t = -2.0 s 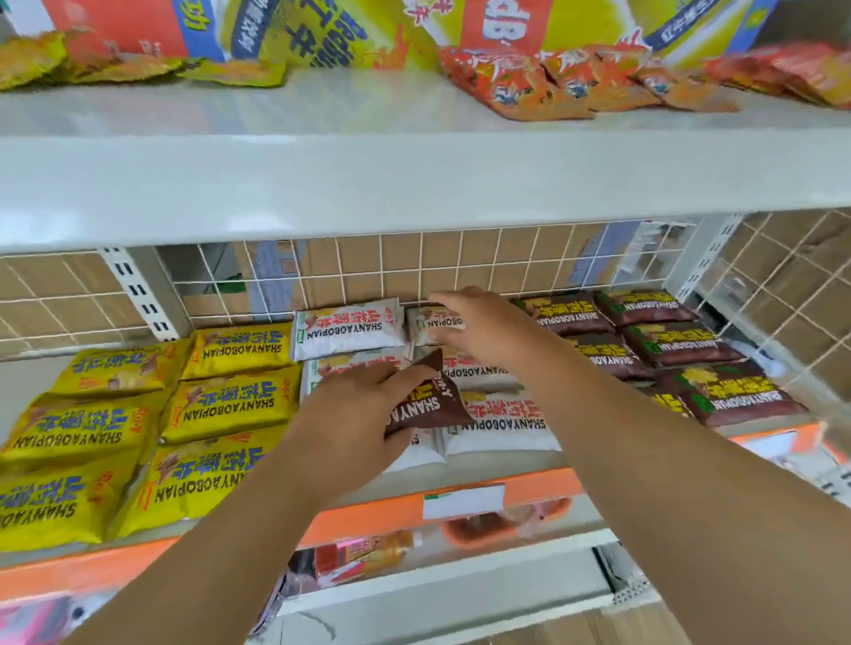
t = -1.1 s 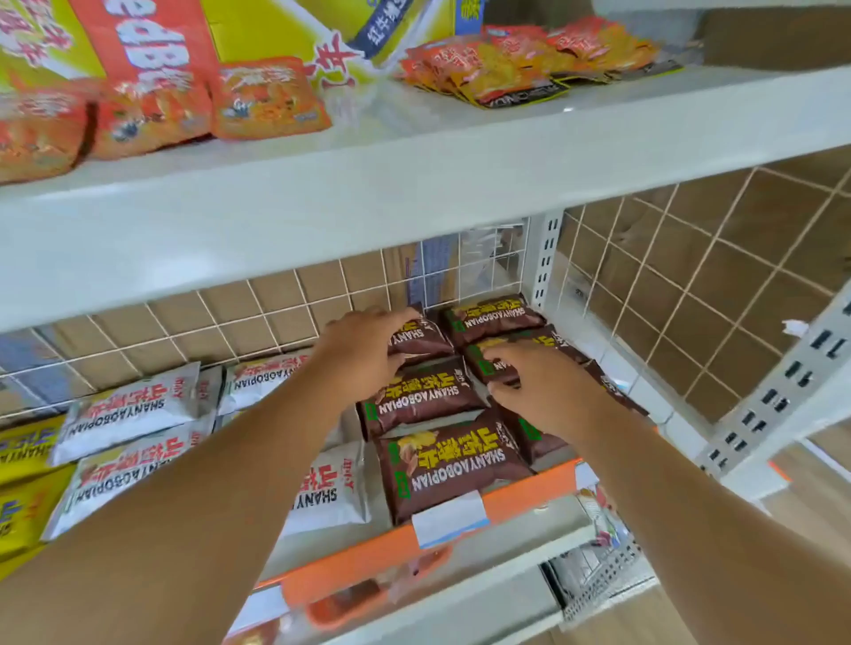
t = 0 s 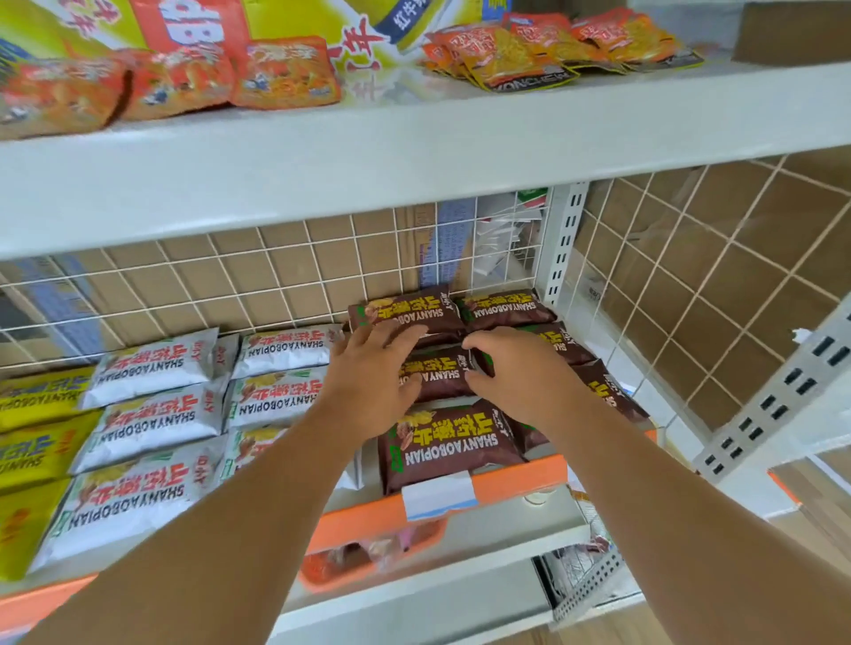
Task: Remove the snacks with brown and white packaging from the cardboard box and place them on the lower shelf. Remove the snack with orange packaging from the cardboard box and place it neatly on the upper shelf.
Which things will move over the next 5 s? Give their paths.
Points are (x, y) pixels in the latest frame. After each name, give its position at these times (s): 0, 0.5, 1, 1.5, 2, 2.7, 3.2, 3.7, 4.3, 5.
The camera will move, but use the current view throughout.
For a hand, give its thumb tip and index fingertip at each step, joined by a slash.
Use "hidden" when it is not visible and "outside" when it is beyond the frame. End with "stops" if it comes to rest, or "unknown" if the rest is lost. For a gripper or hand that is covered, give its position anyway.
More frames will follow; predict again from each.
left hand: (419, 374)/(420, 322) (138, 546)/(161, 435) unknown
right hand: (465, 374)/(463, 344) (226, 489)/(228, 421) unknown

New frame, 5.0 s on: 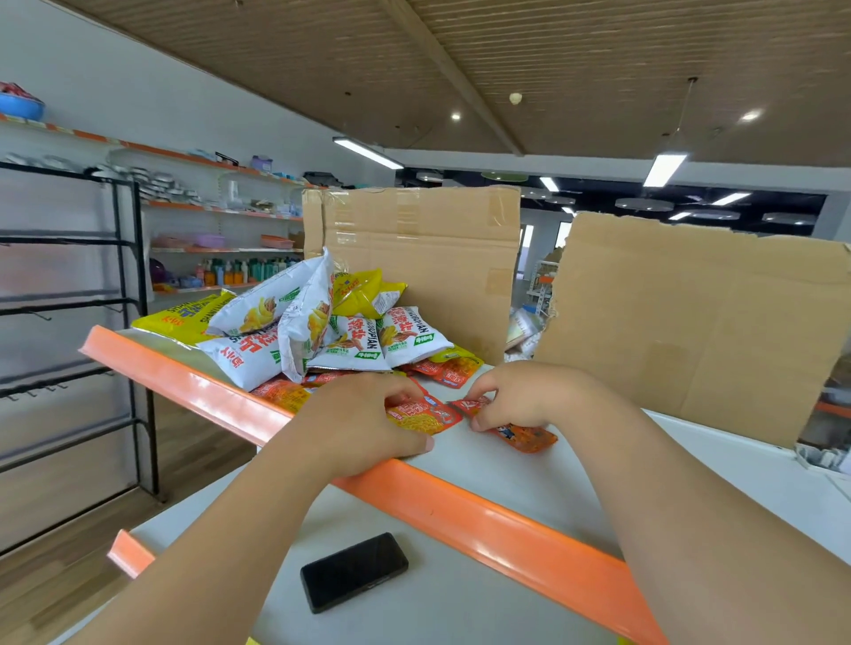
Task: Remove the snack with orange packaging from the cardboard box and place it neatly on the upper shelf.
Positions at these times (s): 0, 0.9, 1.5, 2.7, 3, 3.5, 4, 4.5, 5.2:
orange snack packet with panda print: (512, 426) (569, 365) outside outside outside outside outside stops
red and golden-orange snack packet: (420, 414) (485, 345) outside outside outside outside outside hidden hidden
left hand: (432, 436)/(426, 389) (500, 371)/(491, 310) outside outside outside outside outside outside outside
right hand: (468, 421)/(464, 396) (542, 360)/(541, 327) outside outside outside outside outside outside outside

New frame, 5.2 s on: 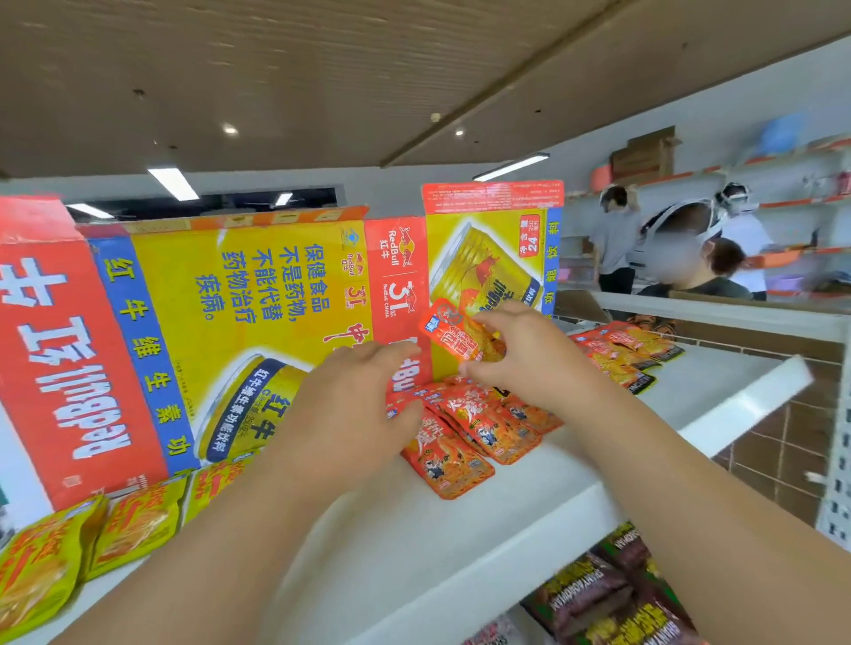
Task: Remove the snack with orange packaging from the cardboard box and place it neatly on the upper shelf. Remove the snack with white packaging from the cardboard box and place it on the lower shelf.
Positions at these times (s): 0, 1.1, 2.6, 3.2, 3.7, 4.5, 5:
red and golden-orange snack packet: (460, 334) (634, 342) (656, 353) (656, 353) hidden hidden hidden
left hand: (420, 401)/(420, 342) (643, 373)/(622, 354) (636, 351)/(600, 319) (457, 388)/(374, 298) unknown
right hand: (458, 367)/(470, 311) (620, 346)/(625, 342) (616, 322)/(617, 309) (475, 347)/(436, 290) unknown

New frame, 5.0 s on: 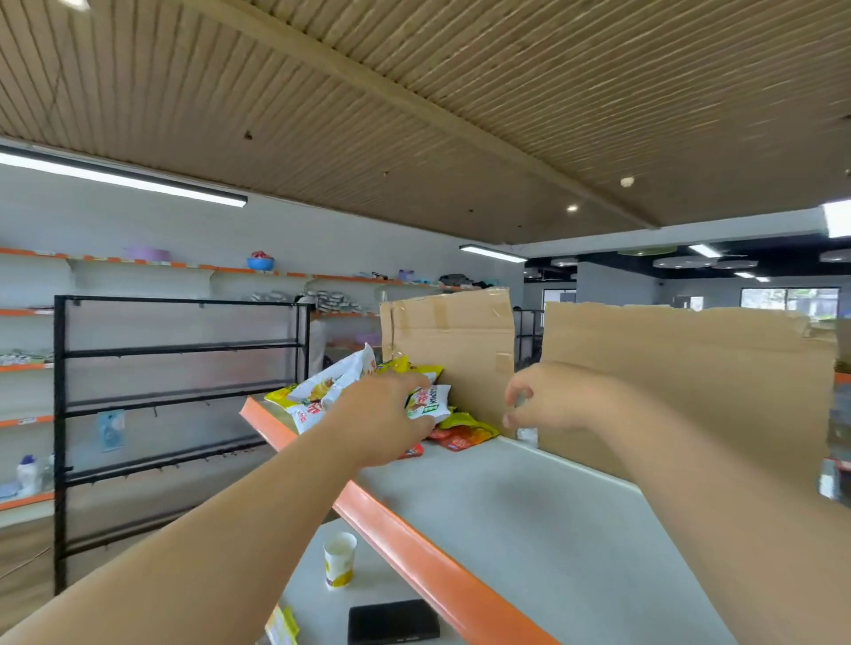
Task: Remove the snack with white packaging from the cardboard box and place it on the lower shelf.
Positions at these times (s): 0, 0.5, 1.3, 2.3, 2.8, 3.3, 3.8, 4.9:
white yam chip bag: (428, 403) (428, 405) (454, 417) (481, 455) (512, 450) (550, 445) (598, 437) outside
yellow snack packet with red lettering: (464, 422) (455, 416) (513, 414) (559, 490) (603, 481) (664, 468) (750, 450) hidden
left hand: (431, 413)/(432, 374) (438, 418)/(445, 391) (456, 443)/(457, 444) (508, 448)/(526, 437) unknown
right hand: (501, 421)/(505, 410) (468, 437)/(484, 438) (544, 391)/(528, 390) (539, 477)/(570, 477) unknown

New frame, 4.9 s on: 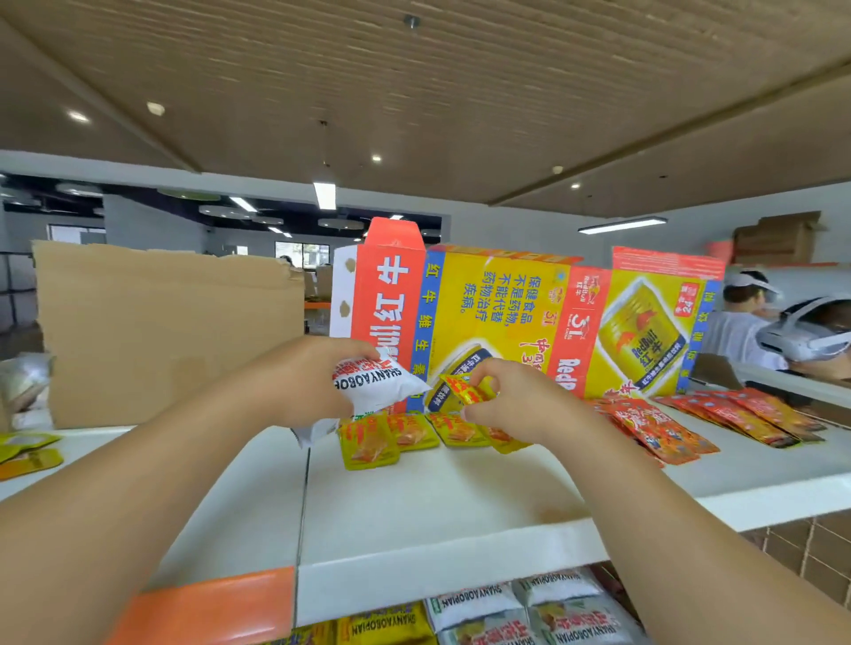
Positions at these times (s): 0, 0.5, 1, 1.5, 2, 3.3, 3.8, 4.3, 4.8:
white yam chip bag: (363, 392) (301, 410) (298, 421) (300, 421) (304, 420) (505, 445) outside (638, 642) (591, 567)
yellow snack packet with red lettering: (485, 410) (413, 416) (410, 428) (421, 432) stops
left hand: (346, 403)/(383, 353) (291, 418)/(328, 377) (289, 426)/(325, 386) (290, 428)/(327, 387) (297, 428)/(332, 388) (502, 455)/(536, 402) outside/(694, 583) outside/(639, 603) (581, 586)/(597, 546)
right hand: (461, 411)/(468, 387) (392, 406)/(412, 400) (392, 420)/(411, 419) (407, 416)/(411, 419) (411, 405)/(415, 408) (552, 416)/(550, 427) (698, 563)/(708, 574) (694, 629)/(682, 619) (662, 612)/(657, 592)

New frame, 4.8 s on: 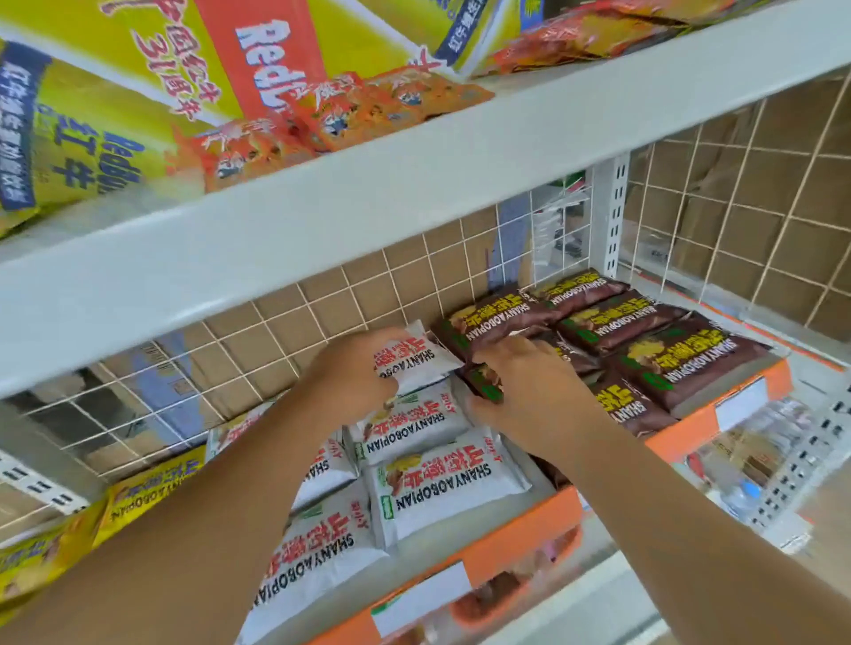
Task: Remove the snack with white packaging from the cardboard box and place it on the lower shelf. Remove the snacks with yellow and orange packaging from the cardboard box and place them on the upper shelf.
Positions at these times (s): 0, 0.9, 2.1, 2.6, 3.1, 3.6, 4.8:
white yam chip bag: (403, 359) (384, 360) hidden hidden hidden hidden hidden
left hand: (389, 385)/(410, 332) (400, 407)/(383, 342) unknown
right hand: (467, 393)/(478, 366) (459, 402)/(459, 362) unknown

